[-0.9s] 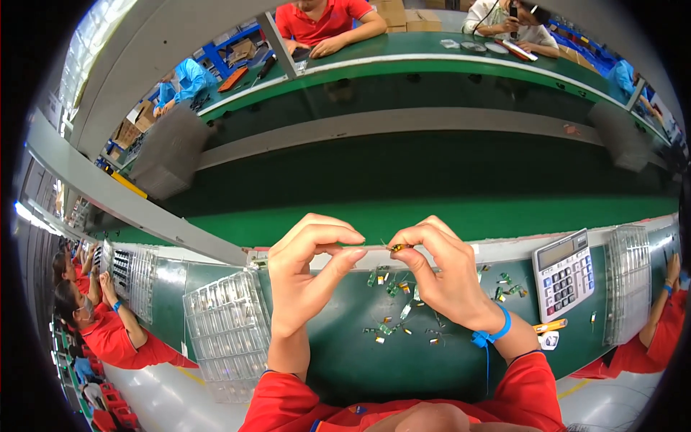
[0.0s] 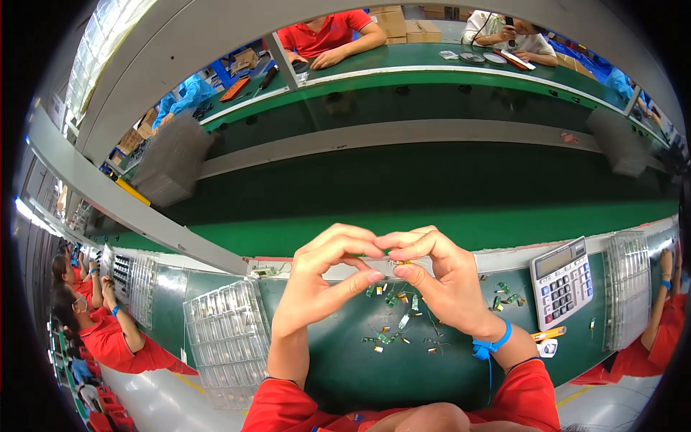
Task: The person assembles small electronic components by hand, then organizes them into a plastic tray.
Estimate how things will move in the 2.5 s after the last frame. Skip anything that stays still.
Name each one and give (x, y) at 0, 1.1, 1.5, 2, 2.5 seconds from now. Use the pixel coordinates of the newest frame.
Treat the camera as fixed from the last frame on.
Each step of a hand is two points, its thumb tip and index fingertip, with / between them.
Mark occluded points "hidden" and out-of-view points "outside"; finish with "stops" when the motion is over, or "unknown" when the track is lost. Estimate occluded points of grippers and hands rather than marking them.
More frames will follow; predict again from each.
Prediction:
small circuit board with gold connector: (399, 262) (388, 276) (391, 282) (423, 295) (430, 286)
left hand: (378, 270)/(379, 245) (386, 282)/(388, 267) (389, 291)/(387, 278) (407, 308)/(412, 282) (422, 322)/(424, 284)
right hand: (396, 272)/(392, 260) (398, 282)/(406, 272) (414, 281)/(427, 267) (392, 312)/(416, 305) (407, 295)/(403, 292)

